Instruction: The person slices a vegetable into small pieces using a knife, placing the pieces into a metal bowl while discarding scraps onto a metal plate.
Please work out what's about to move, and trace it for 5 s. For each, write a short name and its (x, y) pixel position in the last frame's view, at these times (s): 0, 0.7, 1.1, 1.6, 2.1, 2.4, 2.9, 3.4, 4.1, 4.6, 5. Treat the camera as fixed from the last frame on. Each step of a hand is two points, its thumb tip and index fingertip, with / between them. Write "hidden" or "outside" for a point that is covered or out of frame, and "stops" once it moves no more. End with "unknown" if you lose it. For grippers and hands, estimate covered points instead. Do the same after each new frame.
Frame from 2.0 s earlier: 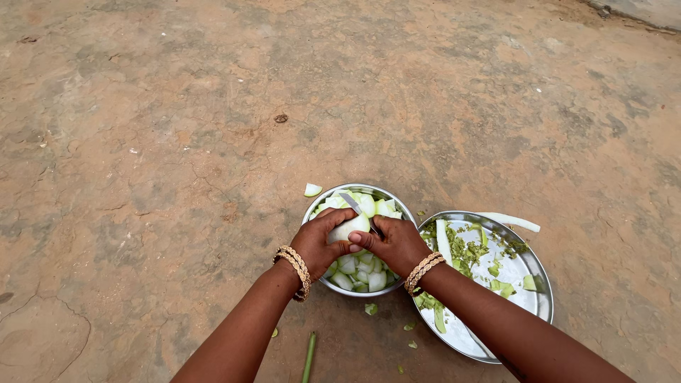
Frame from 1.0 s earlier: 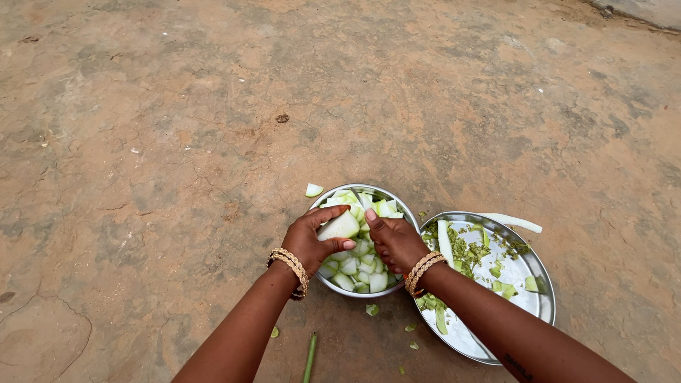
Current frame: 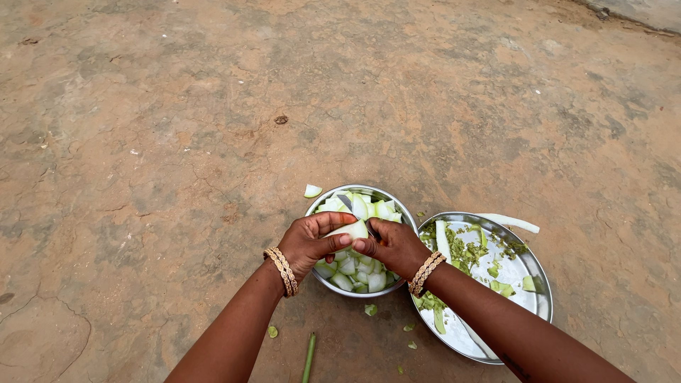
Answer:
small knife with orange handle: (368, 224) (343, 217) (348, 225) (363, 226) (365, 224) (363, 223) (344, 214) (339, 218) (362, 222) (358, 221) (343, 210)
left hand: (351, 237)/(353, 222) (350, 221)/(351, 214) (350, 222)/(348, 215) (345, 224)/(340, 209) (347, 227)/(347, 213) (348, 227)/(348, 211) (348, 222)/(352, 214) (347, 220)/(346, 209) (348, 224)/(339, 204) (347, 223)/(342, 205) (349, 221)/(346, 202)
right hand: (353, 244)/(364, 245) (354, 225)/(372, 256) (353, 222)/(376, 254) (346, 244)/(362, 246) (347, 245)/(365, 245) (347, 245)/(365, 245) (349, 234)/(366, 251) (349, 227)/(367, 257) (344, 242)/(369, 245) (345, 240)/(371, 248) (346, 234)/(366, 249)

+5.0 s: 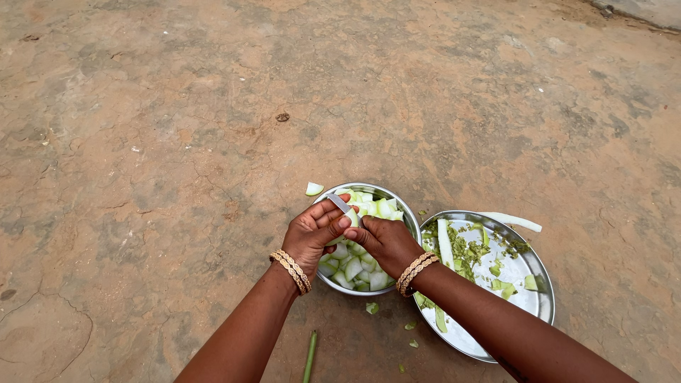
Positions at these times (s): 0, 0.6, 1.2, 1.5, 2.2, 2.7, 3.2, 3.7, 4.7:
small knife with orange handle: (345, 207) (335, 208) (340, 210) (343, 207) (359, 213) (343, 205) (338, 207) (361, 211) (339, 202)
peeled pale green gourd piece: (347, 220) (339, 221) (337, 225) (332, 216) (345, 219) (345, 218) (333, 220) (344, 215) (337, 216)
right hand: (348, 231)/(367, 246) (347, 223)/(360, 254) (352, 216)/(371, 246) (351, 209)/(365, 240) (342, 233)/(367, 235) (347, 227)/(366, 244) (352, 219)/(366, 251) (346, 226)/(365, 239) (349, 220)/(357, 246)

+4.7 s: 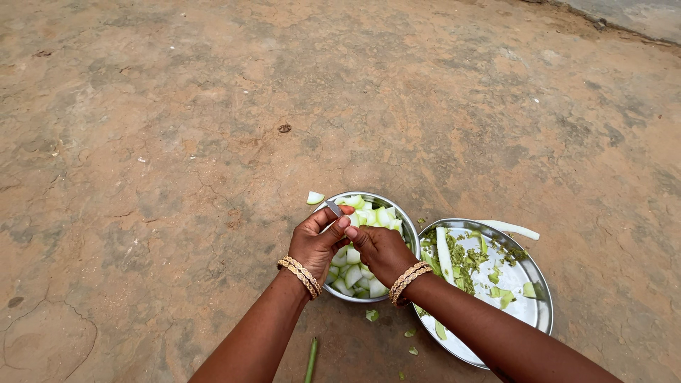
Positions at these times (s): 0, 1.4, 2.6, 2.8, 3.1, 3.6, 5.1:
small knife with orange handle: (337, 212) (386, 174) (351, 166) (376, 172) (380, 164) (378, 165) (353, 166)
peeled pale green gourd piece: (335, 224) (374, 187) (364, 179) stops
left hand: (347, 218)/(349, 209) (364, 184)/(371, 174) (357, 173)/(364, 164) (353, 176)/(361, 164) (354, 177)/(365, 165) (353, 175)/(366, 164) (358, 171)/(363, 162)
right hand: (347, 228)/(355, 254) (363, 200)/(399, 215) (357, 189)/(375, 219) (356, 194)/(384, 209) (354, 195)/(389, 199) (356, 194)/(387, 198) (364, 175)/(383, 216)

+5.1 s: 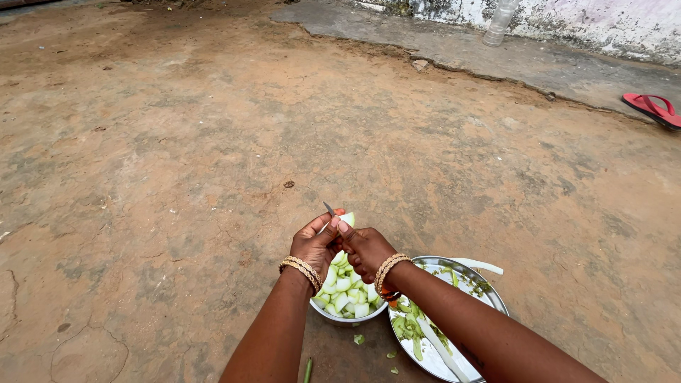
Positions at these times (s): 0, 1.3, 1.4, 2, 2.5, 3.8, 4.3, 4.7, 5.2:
small knife with orange handle: (333, 214) (330, 218) (325, 218) (357, 241) (357, 226) (331, 224) (338, 244) (368, 238) (364, 228)
peeled pale green gourd piece: (339, 222) (338, 224) (337, 225) (334, 233) (336, 231) (338, 226) (329, 241) (316, 244) (322, 240)
left hand: (337, 217)/(343, 212) (332, 220)/(341, 214) (331, 221)/(340, 216) (333, 227)/(333, 220) (333, 227)/(335, 224) (338, 226)/(338, 220) (334, 242)/(335, 232) (328, 242)/(319, 232) (332, 240)/(328, 233)
right hand: (341, 220)/(355, 251) (329, 235)/(343, 253) (329, 235)/(340, 253) (352, 219)/(365, 252) (346, 227)/(365, 247) (335, 233)/(346, 262) (337, 248)/(358, 271) (357, 241)/(372, 249) (356, 234)/(375, 246)

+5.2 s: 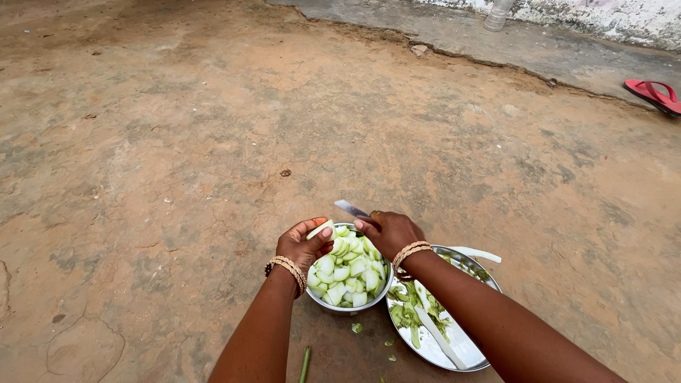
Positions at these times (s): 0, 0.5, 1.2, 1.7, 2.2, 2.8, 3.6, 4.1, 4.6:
small knife with orange handle: (363, 216) (350, 216) (334, 207) (332, 220) (335, 225) (358, 225) (350, 215) (330, 207) (326, 220)
peeled pale green gourd piece: (320, 229) (340, 223) (342, 214) (341, 222) (335, 229) (326, 226) (337, 221) (334, 217) (335, 223)
left hand: (331, 229)/(326, 221) (332, 222)/(340, 218) (338, 213)/(342, 207) (339, 220)/(342, 213) (343, 228)/(344, 221) (327, 225)/(327, 221) (330, 220)/(338, 216) (328, 218)/(334, 214) (335, 221)/(336, 214)
right hand: (355, 223)/(375, 235) (336, 236)/(353, 235) (338, 219)/(350, 245) (341, 220)/(360, 247) (347, 223)/(367, 252) (341, 237)/(359, 247) (332, 235)/(350, 232) (332, 226)/(341, 234) (337, 224)/(352, 252)

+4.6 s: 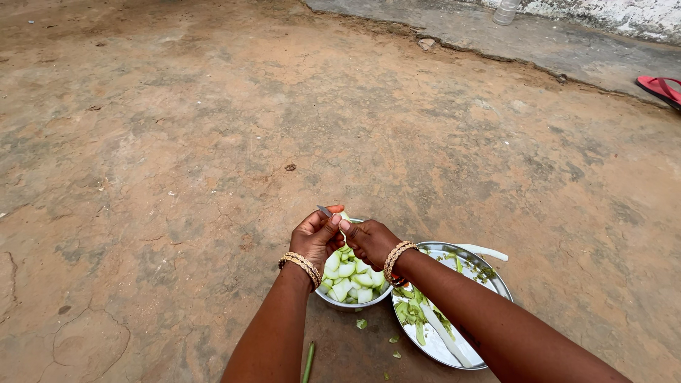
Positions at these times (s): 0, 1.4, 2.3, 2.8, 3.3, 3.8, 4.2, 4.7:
small knife with orange handle: (331, 215) (355, 213) (333, 207) (331, 215) (340, 225) (355, 219) (355, 214) (345, 214)
peeled pale green gourd piece: (339, 218) (344, 220) (345, 213) (341, 216) (338, 225) (324, 230) (341, 222) (338, 222)
left hand: (340, 216)/(340, 208) (337, 219)/(345, 216) (342, 210)/(345, 202) (338, 219)/(343, 207) (344, 234)/(345, 216) (331, 235)/(326, 219) (334, 219)/(339, 213) (334, 224)/(338, 216)
right hand: (342, 219)/(356, 248) (339, 235)/(356, 233) (341, 216)/(351, 245) (341, 218)/(364, 242) (347, 225)/(367, 247) (350, 237)/(368, 235) (337, 237)/(357, 234) (334, 233)/(351, 234)

